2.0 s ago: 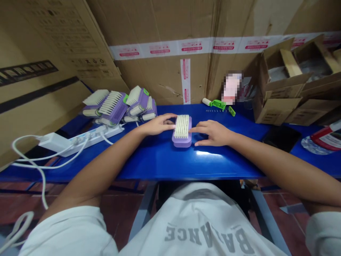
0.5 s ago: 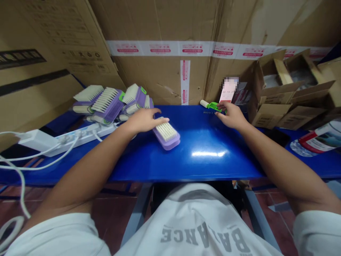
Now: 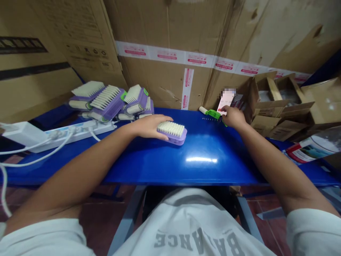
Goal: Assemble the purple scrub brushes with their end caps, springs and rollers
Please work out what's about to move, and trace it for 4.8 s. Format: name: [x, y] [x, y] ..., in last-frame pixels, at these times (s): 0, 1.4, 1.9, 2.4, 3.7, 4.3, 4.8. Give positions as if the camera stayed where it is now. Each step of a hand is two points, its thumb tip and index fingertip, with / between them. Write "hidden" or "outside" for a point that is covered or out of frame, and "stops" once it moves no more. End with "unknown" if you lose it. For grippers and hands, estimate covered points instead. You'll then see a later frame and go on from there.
purple scrub brush with white bristles: [172, 132] [170, 129] [170, 129] [169, 128] [184, 132] [187, 135] [187, 134]
green plastic end cap: [214, 114] [228, 98] [233, 99] [220, 115] [216, 136] [199, 139] [199, 139]
left hand: [168, 140]/[173, 120] [167, 136]/[170, 119] [167, 136]/[170, 119] [166, 135]/[169, 118] [178, 142]/[181, 125] [182, 145]/[185, 129] [182, 145]/[184, 129]
right hand: [223, 116]/[220, 111] [222, 110]/[220, 103] [222, 109]/[237, 90] [216, 126]/[216, 109] [214, 147]/[215, 135] [198, 148]/[199, 134] [195, 148]/[196, 134]

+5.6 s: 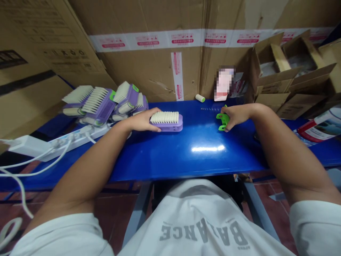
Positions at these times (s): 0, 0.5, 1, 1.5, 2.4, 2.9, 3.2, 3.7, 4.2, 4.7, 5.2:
purple scrub brush with white bristles: [166, 121] [183, 129] [184, 128] [173, 121] [172, 123] [185, 129] [170, 121] [184, 125] [186, 129] [175, 122] [177, 125]
green plastic end cap: [223, 122] [200, 127] [201, 126] [213, 122] [215, 119] [202, 127] [215, 119] [200, 129] [202, 128] [213, 122] [210, 122]
left hand: [161, 132]/[163, 116] [178, 140]/[181, 123] [180, 139]/[180, 122] [170, 133]/[168, 117] [168, 135]/[169, 119] [179, 142]/[182, 124] [167, 133]/[167, 117] [178, 138]/[178, 122] [182, 142]/[183, 125] [173, 134]/[172, 118] [172, 137]/[173, 121]
right hand: [224, 132]/[218, 119] [194, 141]/[191, 127] [195, 141]/[193, 126] [212, 134]/[208, 120] [214, 130]/[214, 118] [195, 141]/[189, 124] [214, 131]/[211, 118] [199, 139]/[197, 126] [196, 144]/[194, 128] [210, 135]/[210, 121] [210, 133]/[209, 121]

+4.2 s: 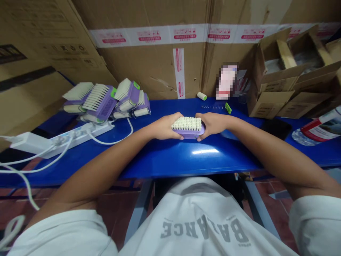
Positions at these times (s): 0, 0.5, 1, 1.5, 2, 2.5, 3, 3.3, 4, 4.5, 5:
purple scrub brush with white bristles: [188, 127] [176, 120] [179, 123] [185, 124] [173, 119] [186, 126] [187, 125] [187, 125] [186, 126] [185, 125] [171, 119]
green plastic end cap: [204, 126] [215, 120] [212, 121] [202, 126] [212, 119] [203, 127] [199, 130] [199, 129] [198, 130] [198, 129] [205, 123]
left hand: [183, 140]/[184, 123] [175, 132]/[173, 116] [173, 135]/[174, 119] [181, 137]/[183, 121] [171, 131]/[170, 115] [180, 138]/[181, 122] [183, 138]/[183, 122] [182, 138]/[182, 122] [182, 138]/[181, 122] [181, 138]/[181, 122] [167, 134]/[172, 109]
right hand: [197, 143]/[195, 127] [212, 133]/[211, 120] [212, 132]/[210, 120] [195, 139]/[194, 124] [211, 130]/[209, 120] [203, 138]/[200, 126] [197, 139]/[197, 128] [197, 139]/[197, 127] [195, 138]/[196, 125] [195, 136]/[197, 125] [204, 133]/[199, 120]

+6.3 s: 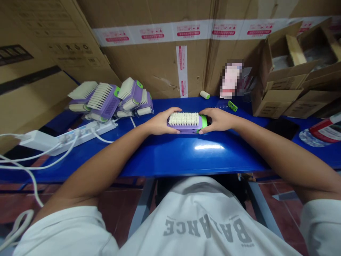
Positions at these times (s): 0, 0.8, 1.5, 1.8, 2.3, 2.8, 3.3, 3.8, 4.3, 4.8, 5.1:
right hand: [198, 135]/[195, 118] [202, 134]/[196, 116] [198, 135]/[194, 119] [197, 137]/[191, 115] [207, 132]/[199, 116] [203, 135]/[195, 117] [200, 136]/[194, 117] [195, 134]/[196, 120] [195, 133]/[196, 121] [194, 133]/[196, 120] [201, 136]/[194, 115]

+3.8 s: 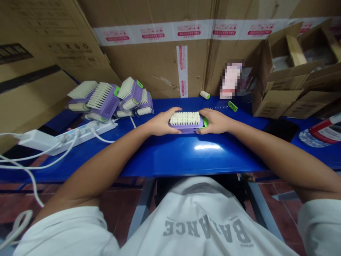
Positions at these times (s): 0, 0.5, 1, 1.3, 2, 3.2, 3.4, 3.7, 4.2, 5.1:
left hand: [180, 134]/[182, 110] [181, 134]/[181, 109] [182, 133]/[182, 109] [181, 135]/[182, 108] [175, 134]/[179, 118] stops
right hand: [196, 134]/[196, 120] [195, 133]/[197, 121] [195, 133]/[196, 120] [201, 136]/[194, 115] [208, 131]/[203, 123] [205, 132]/[201, 123] stops

